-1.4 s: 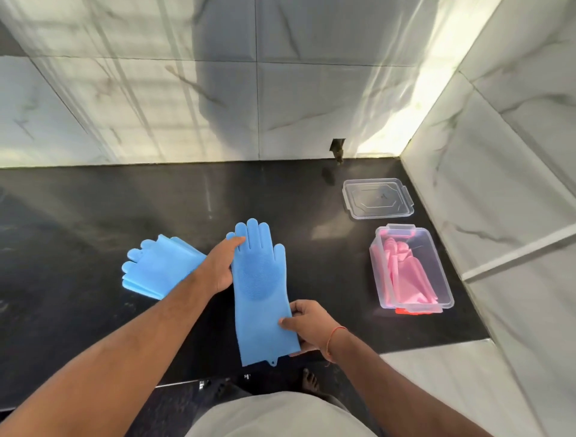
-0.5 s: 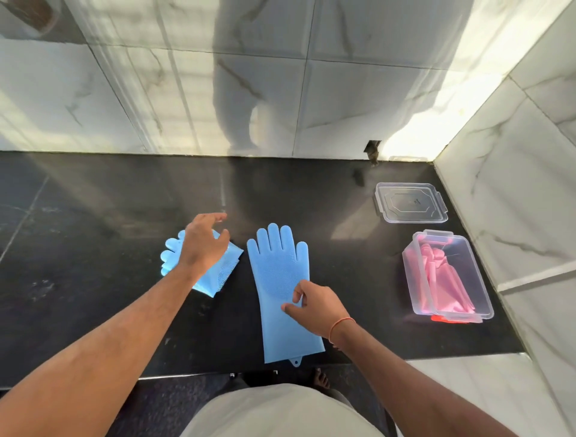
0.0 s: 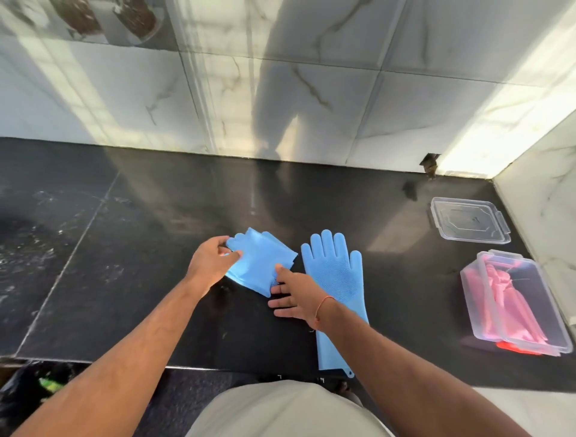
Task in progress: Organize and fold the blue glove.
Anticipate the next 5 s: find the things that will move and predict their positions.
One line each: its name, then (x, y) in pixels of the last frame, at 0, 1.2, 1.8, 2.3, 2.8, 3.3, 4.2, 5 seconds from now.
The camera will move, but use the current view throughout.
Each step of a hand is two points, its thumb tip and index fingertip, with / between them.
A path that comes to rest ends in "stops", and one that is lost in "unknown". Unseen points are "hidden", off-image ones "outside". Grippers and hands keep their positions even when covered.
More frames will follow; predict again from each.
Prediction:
blue rubber glove: (259, 261) (344, 290) (404, 280) (464, 292) (448, 292) (469, 280) (450, 293) (441, 297)
left hand: (239, 253)/(231, 242) (327, 318)/(319, 258) (338, 241)/(351, 242) (403, 269)/(401, 258) (391, 267)/(393, 250) (417, 253)/(423, 260) (394, 267)/(390, 252) (405, 306)/(399, 272)
right hand: (275, 265)/(272, 282) (341, 264)/(327, 264) (377, 306)/(366, 299) (429, 279)/(413, 270) (423, 285)/(427, 270) (413, 272)/(412, 245) (425, 307)/(433, 295) (422, 313)/(430, 303)

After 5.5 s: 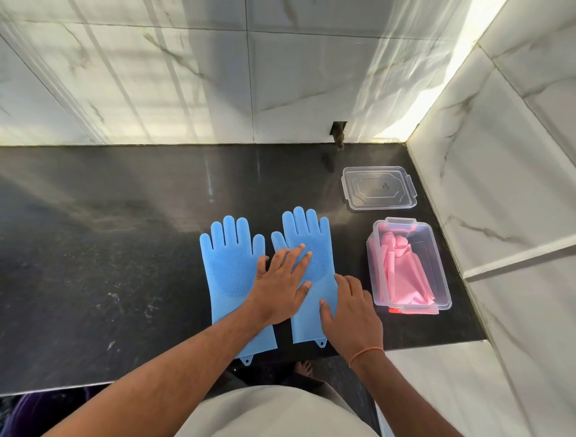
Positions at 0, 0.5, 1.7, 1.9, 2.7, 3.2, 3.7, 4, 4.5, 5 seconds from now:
blue rubber glove: (315, 275) (314, 290) (276, 260) (249, 266) (234, 283) (232, 284) (232, 287) (234, 287) (235, 287) (224, 304)
left hand: (308, 282)/(305, 253) (335, 249)/(332, 227) (256, 222)/(258, 225) (222, 232)/(221, 228) (204, 247)/(211, 239) (202, 242)/(191, 230) (179, 352)/(209, 324) (203, 366)/(234, 342) (220, 344)/(227, 339) (213, 326)/(223, 327)
right hand: (320, 297)/(336, 278) (335, 311)/(353, 293) (286, 325)/(286, 320) (258, 334)/(253, 322) (228, 350)/(218, 337) (227, 351)/(216, 337) (251, 339)/(247, 322) (271, 371)/(255, 330) (259, 352)/(258, 331) (249, 339)/(257, 339)

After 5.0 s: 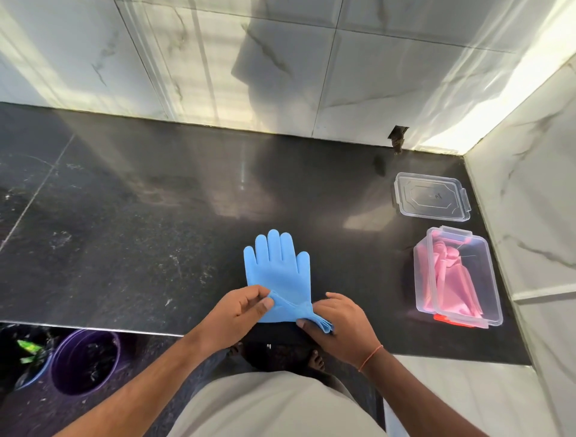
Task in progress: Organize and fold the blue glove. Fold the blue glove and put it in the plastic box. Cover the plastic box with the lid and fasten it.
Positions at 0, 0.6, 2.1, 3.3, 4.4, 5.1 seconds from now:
blue rubber glove: (279, 281) (275, 280) (449, 274) (452, 279) (346, 251) (341, 251)
clear plastic box with red latches: (457, 278) (457, 278) (457, 278) (450, 283) (343, 249) (341, 252)
left hand: (271, 299)/(278, 302) (258, 292)/(248, 290) (450, 261)/(439, 249) (454, 260)/(484, 269) (338, 252)/(326, 249) (395, 213)/(394, 195)
right hand: (299, 318)/(304, 320) (287, 266)/(301, 269) (472, 270)/(478, 269) (458, 285)/(491, 273) (365, 256)/(343, 242) (437, 235)/(442, 221)

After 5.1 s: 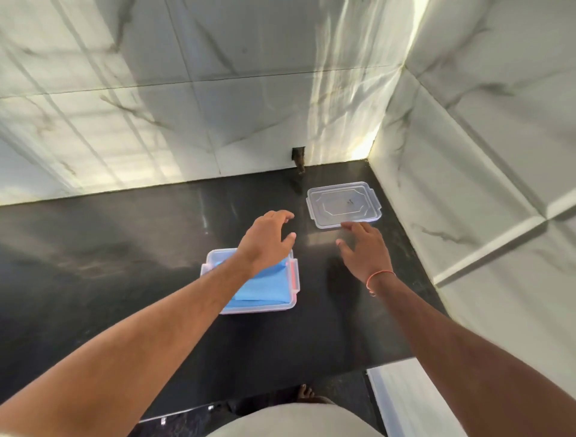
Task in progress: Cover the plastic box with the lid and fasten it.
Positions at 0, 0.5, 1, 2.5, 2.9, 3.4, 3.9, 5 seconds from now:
clear plastic box with red latches: (252, 284) (252, 284) (252, 284) (252, 284) (252, 284) (252, 283) (252, 277) (235, 280)
clear plastic lid: (343, 205) (343, 203) (337, 198) (248, 275) (247, 279) (247, 278) (248, 273) (230, 277)
left hand: (292, 234)/(290, 217) (310, 220)/(295, 211) (306, 214)/(305, 210) (209, 272)/(206, 257) (209, 274)/(203, 261) (210, 274)/(211, 275) (209, 271)/(212, 282) (165, 279)/(147, 270)
right hand: (341, 244)/(343, 228) (369, 216)/(379, 215) (370, 209)/(368, 207) (285, 261)/(294, 250) (284, 266)/(294, 255) (282, 265)/(286, 262) (280, 260)/(285, 275) (268, 270)/(294, 245)

